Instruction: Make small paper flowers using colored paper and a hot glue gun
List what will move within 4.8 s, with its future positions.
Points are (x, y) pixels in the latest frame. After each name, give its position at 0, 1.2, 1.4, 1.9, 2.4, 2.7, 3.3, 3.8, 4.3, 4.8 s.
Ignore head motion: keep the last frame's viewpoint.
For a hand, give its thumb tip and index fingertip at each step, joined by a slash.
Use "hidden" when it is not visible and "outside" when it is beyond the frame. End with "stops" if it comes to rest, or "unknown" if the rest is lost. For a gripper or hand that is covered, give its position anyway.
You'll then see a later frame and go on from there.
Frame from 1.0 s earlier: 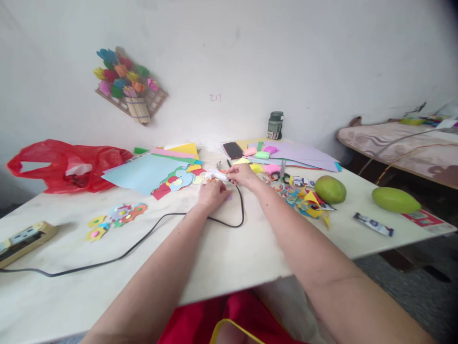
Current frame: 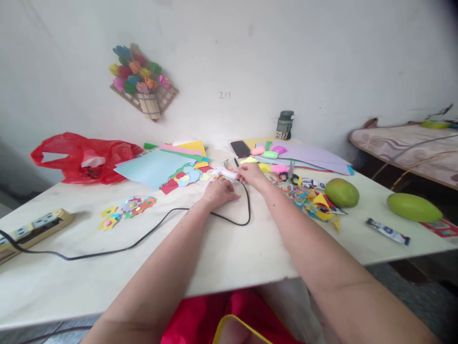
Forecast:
lilac paper flower cutout: (235, 200) (222, 175) (220, 172) (219, 170) (216, 168) (213, 166) (210, 166) (207, 165) (207, 166) (198, 165)
left hand: (238, 196)/(231, 192) (222, 172)/(217, 173) (219, 169)/(216, 171) (218, 170)/(216, 170) (215, 169)/(215, 171) (213, 168)/(212, 170) (211, 167)/(211, 169) (207, 167)/(205, 168) (207, 167)/(207, 168) (199, 166)/(199, 167)
right hand: (235, 171)/(236, 175) (233, 176)/(230, 173) (229, 176)/(230, 176) (231, 177)/(228, 177) (229, 174)/(232, 180) (231, 176)/(230, 180) (227, 184)/(227, 185) (229, 184)/(227, 185) (230, 180)/(228, 180) (229, 176)/(227, 171)

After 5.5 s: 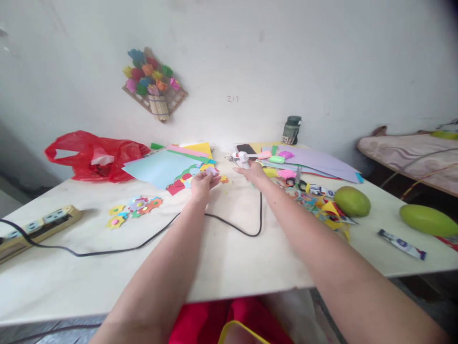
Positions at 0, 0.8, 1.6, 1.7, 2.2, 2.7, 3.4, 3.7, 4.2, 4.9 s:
white hot glue gun: (242, 158) (250, 164) stops
lilac paper flower cutout: (213, 172) (221, 176) stops
left hand: (212, 173)/(212, 173) (220, 180)/(222, 178) (222, 181)/(223, 179) stops
right hand: (235, 168)/(239, 167) (244, 176)/(248, 180) stops

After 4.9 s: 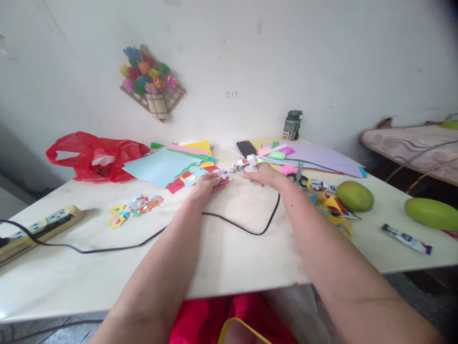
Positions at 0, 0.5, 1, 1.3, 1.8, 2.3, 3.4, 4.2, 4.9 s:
white hot glue gun: (247, 162) (247, 163) (248, 163) (248, 163) (251, 164) (233, 168) (227, 168) stops
lilac paper flower cutout: (223, 174) (223, 174) (223, 174) (223, 175) (220, 171) (206, 158) (217, 168) (224, 170) (226, 172)
left hand: (223, 178)/(223, 177) (223, 178)/(224, 177) (224, 178)/(224, 177) (224, 178)/(223, 177) (219, 174)/(219, 175) (207, 160)/(205, 163) (217, 171)/(218, 172) (222, 173)/(222, 174) (224, 174)/(224, 176)
right hand: (242, 176)/(246, 176) (242, 176)/(246, 176) (243, 176)/(247, 177) (242, 177)/(247, 177) (247, 173)/(248, 168) (235, 173)/(233, 169) (225, 187)/(225, 188) (234, 165)/(232, 172) (232, 168)/(234, 171)

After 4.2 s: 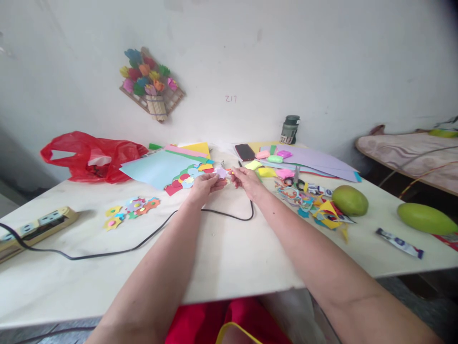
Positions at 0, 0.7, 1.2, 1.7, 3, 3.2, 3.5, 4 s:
left hand: (221, 175)/(221, 177) (223, 177)/(223, 178) (225, 178)/(225, 180) (225, 178)/(224, 180) (225, 178)/(223, 180) (225, 178)/(223, 180) (225, 178)/(224, 180) (228, 181)/(226, 181)
right hand: (232, 168)/(230, 174) (230, 171)/(233, 174) (231, 172)/(234, 173) (231, 171)/(235, 171) (230, 174)/(232, 171) stops

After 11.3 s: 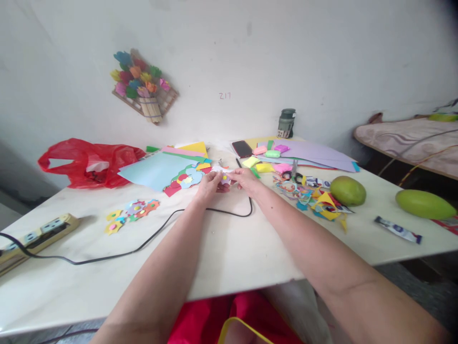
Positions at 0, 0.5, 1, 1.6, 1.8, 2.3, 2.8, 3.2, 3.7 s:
right hand: (226, 174)/(229, 178) (226, 175)/(228, 179) (226, 177)/(228, 179) (225, 177)/(228, 180) (226, 176)/(229, 179) (225, 174)/(223, 170) stops

